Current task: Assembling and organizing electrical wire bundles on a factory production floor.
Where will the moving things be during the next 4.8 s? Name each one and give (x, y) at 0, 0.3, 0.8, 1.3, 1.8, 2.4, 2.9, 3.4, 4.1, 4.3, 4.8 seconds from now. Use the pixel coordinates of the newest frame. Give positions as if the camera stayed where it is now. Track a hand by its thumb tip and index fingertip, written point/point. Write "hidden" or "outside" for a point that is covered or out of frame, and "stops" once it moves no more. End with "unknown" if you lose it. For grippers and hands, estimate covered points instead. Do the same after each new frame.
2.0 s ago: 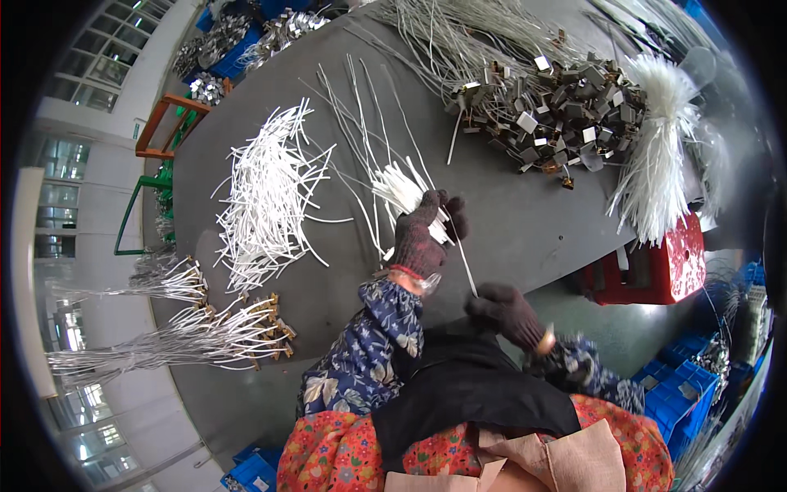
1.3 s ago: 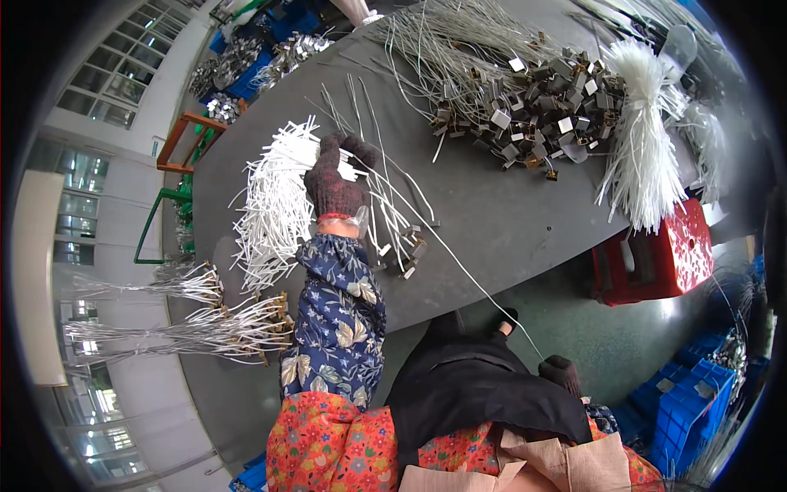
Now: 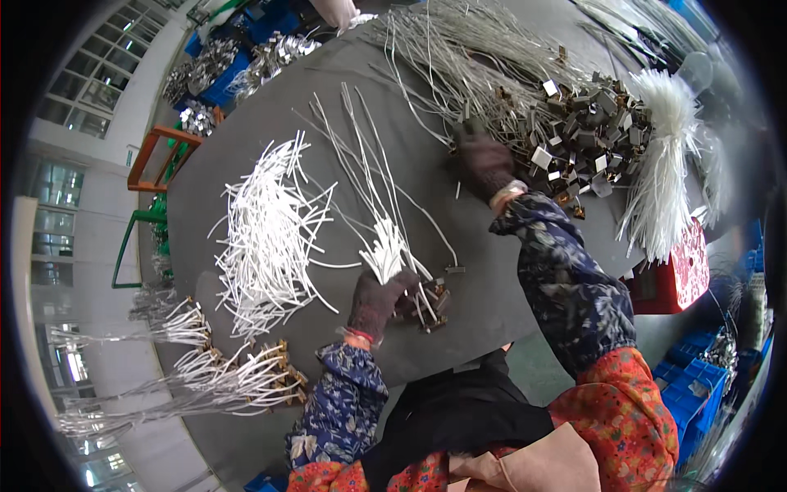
handful of short white sleeves: (386, 255) (376, 242) (428, 211) (441, 190) (430, 202) (445, 223) (397, 170) (440, 185) (428, 287) (386, 274) (394, 307)
wire with metal terminal: hidden (415, 104) (444, 152) (483, 191) (497, 248) (498, 306) (489, 293) (498, 299) (360, 194) hidden hidden
wire with metal terminal: hidden hidden hidden (468, 183) (484, 180) (484, 180) (484, 180) (484, 180) (484, 180) (484, 180) (442, 227)
left hand: (411, 273)/(411, 277) (408, 257)/(412, 266) (460, 220)/(466, 225) (471, 205)/(473, 217) (462, 217)/(453, 217) (473, 225)/(480, 227) (432, 165)/(439, 167) (483, 205)/(490, 207) (469, 293)/(462, 291) (428, 284)/(419, 278) (406, 297)/(402, 287)
right hand: (453, 157)/(461, 132) (468, 178)/(469, 165) (498, 278)/(505, 270) (546, 275)/(553, 276) (562, 344)/(567, 342) (566, 409)/(566, 405) (578, 414)/(578, 420) (575, 410)/(576, 414) (501, 308)/(491, 298) (495, 255)/(502, 228) (545, 264)/(546, 267)

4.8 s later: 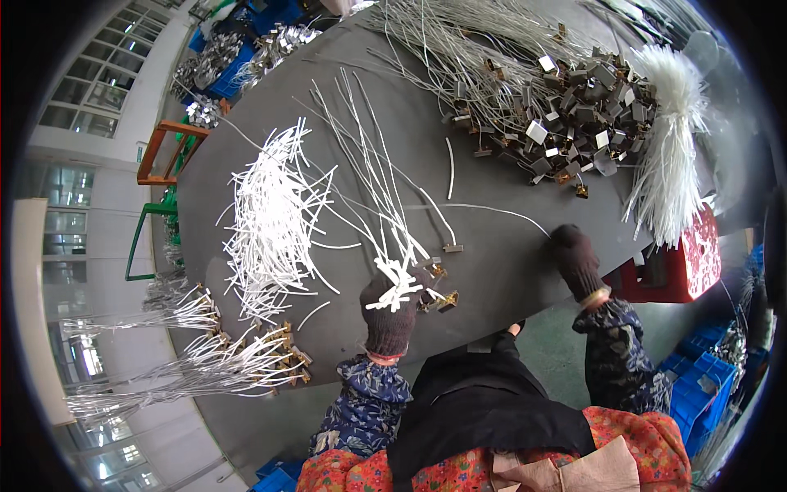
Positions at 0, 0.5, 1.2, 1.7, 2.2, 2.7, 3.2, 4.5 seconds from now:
handful of short white sleeves: (396, 287) (408, 200) (473, 221) (369, 178) (331, 190) (442, 228) (515, 191) (469, 262)
wire with metal terminal: (443, 205) (486, 133) (508, 237) (500, 275) (484, 285) (519, 310) (488, 223) hidden
left hand: (408, 276)/(404, 266) (425, 219)/(415, 224) (503, 242)/(511, 251) (408, 170)/(419, 171) (362, 173)/(375, 171) (474, 252)/(482, 254) (520, 227)/(501, 216) (499, 273)/(511, 272)
right hand: (552, 246)/(554, 249) (565, 250)/(562, 252) (544, 365)/(542, 360) (573, 389)/(575, 388) (570, 390)/(572, 388) (564, 386)/(566, 385) (543, 289)/(540, 289) (557, 291)/(555, 293)

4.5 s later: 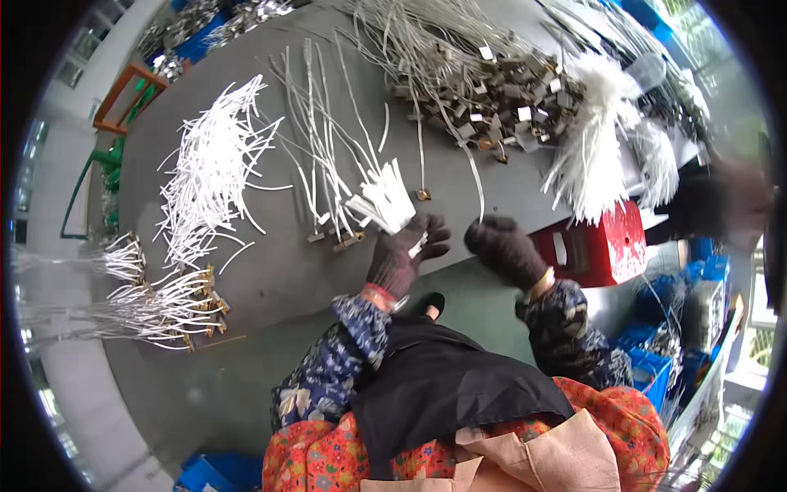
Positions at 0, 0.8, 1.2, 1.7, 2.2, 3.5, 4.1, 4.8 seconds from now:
handful of short white sleeves: (387, 203) (343, 118) (414, 201) (321, 160) (388, 162) (397, 196) (340, 161) (311, 152)
wire with metal terminal: (450, 125) (436, 246) (456, 252) (345, 119) hidden hidden hidden hidden
wire with metal terminal: (417, 111) (417, 111) (417, 111) (417, 111) (434, 184) (431, 240) (344, 130) (362, 109)
left hand: (416, 214)/(428, 218) (391, 122)/(400, 129) (448, 236)/(453, 233) (323, 180)/(315, 183) (416, 171)/(424, 177) (426, 222)/(430, 220) (341, 188)/(332, 191) (335, 163)/(337, 172)
right hand: (472, 240)/(470, 243) (507, 375)/(507, 376) (496, 358)/(497, 358) (406, 210)/(418, 184) (462, 324)/(459, 326) (487, 357)/(484, 358) (381, 198)/(382, 196) (393, 134)/(400, 125)

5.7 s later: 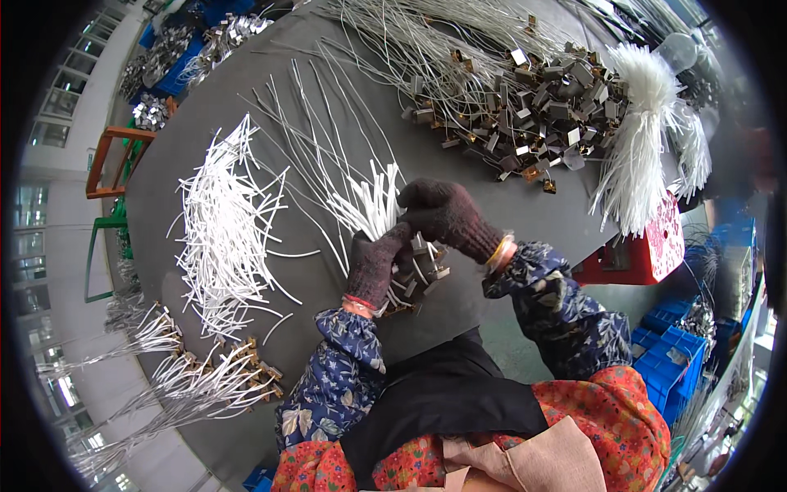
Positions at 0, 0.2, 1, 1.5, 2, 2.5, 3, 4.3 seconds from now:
handful of short white sleeves: (373, 209) (391, 198) (384, 226) (404, 191) (310, 179) (286, 211) (354, 214) (378, 219)
wire with metal terminal: hidden hidden (459, 124) (466, 269) (447, 287) (446, 293) (450, 278) hidden
left hand: (408, 226)/(410, 224) (420, 224)/(414, 215) (416, 241)/(425, 240) (444, 201)/(452, 204) (355, 183)/(363, 178) (324, 205)/(335, 195) (401, 242)/(408, 236) (408, 243)/(414, 249)
right hand: (412, 218)/(409, 205) (413, 217)/(409, 200) (489, 220)/(491, 216) (534, 386)/(538, 388) (535, 377)/(538, 380) (544, 373)/(547, 378) (540, 368)/(544, 372) (520, 175)/(517, 162)

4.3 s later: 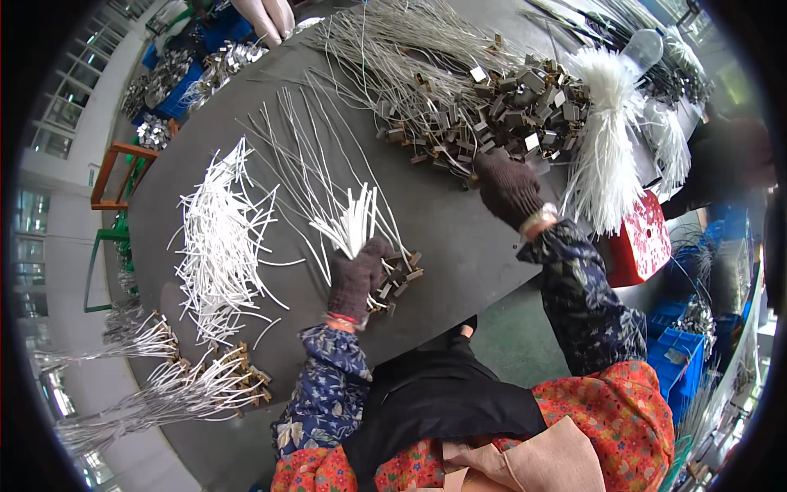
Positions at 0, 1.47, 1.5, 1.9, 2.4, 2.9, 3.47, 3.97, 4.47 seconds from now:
handful of short white sleeves: (352, 225) (363, 200) (387, 215) (286, 210) (266, 227) (279, 253) (329, 235) (402, 227) (379, 192)
wire with metal terminal: (439, 105) (436, 278) (444, 272) (421, 290) (408, 296) (395, 304) hidden hidden hidden
wire with metal terminal: hidden hidden hidden hidden hidden hidden hidden (495, 169) (469, 281)
left hand: (379, 247)/(385, 253) (407, 222)/(416, 225) (422, 233)/(431, 235) (320, 210)/(340, 205) (307, 224)/(322, 218) (322, 252)/(340, 246) (343, 251)/(333, 255) (422, 233)/(436, 236) (416, 195)/(427, 193)
right hand: (486, 180)/(482, 169) (534, 377)/(533, 371) (535, 378)/(534, 372) (536, 380)/(535, 374) (529, 381)/(532, 376) (516, 370)/(515, 360) (435, 242)/(456, 203) (497, 252)/(494, 249) (528, 396)/(527, 395)

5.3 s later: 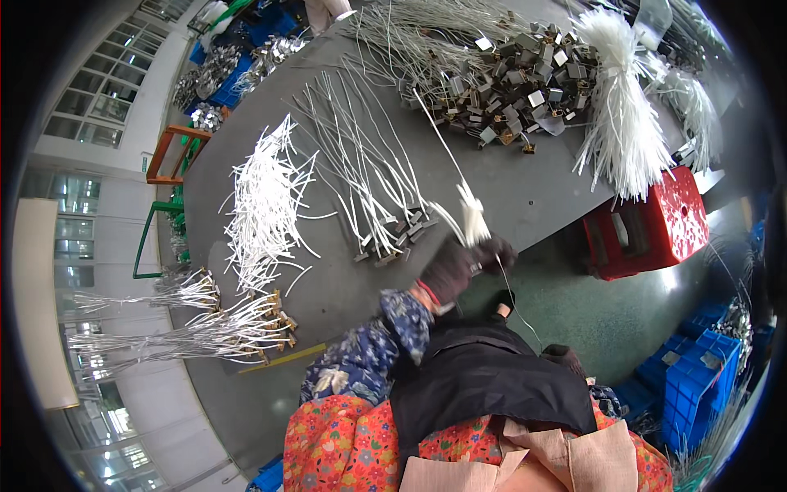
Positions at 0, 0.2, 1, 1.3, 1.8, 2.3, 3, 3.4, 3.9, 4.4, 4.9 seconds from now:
handful of short white sleeves: (471, 220) (353, 184) (360, 185) (366, 180) (426, 181) (443, 150) (405, 124) (430, 152) (351, 185) (372, 172) (400, 186)
wire with metal terminal: (486, 231) (435, 229) hidden hidden hidden hidden hidden hidden hidden hidden hidden
wire with metal terminal: hidden hidden hidden (439, 58) (450, 170) (503, 241) (489, 236) (489, 234) (394, 214) hidden hidden
left hand: (485, 244)/(494, 235) (393, 178)/(411, 180) (383, 196)/(388, 202) (401, 191)/(411, 202) (449, 178)/(461, 184) (469, 155)/(481, 166) (434, 129)/(448, 133) (462, 168)/(475, 177) (387, 197)/(392, 197) (387, 190)/(394, 189) (429, 193)/(440, 199)
right hand: (543, 359)/(542, 359) (542, 350)/(542, 351) (464, 124)/(469, 86) (475, 117)/(470, 107) (502, 277)/(498, 265) (553, 387)/(554, 389) (554, 380)/(556, 381) (546, 369)/(546, 371) (504, 303)/(503, 299) (469, 165)/(474, 146) (482, 196)/(480, 177)

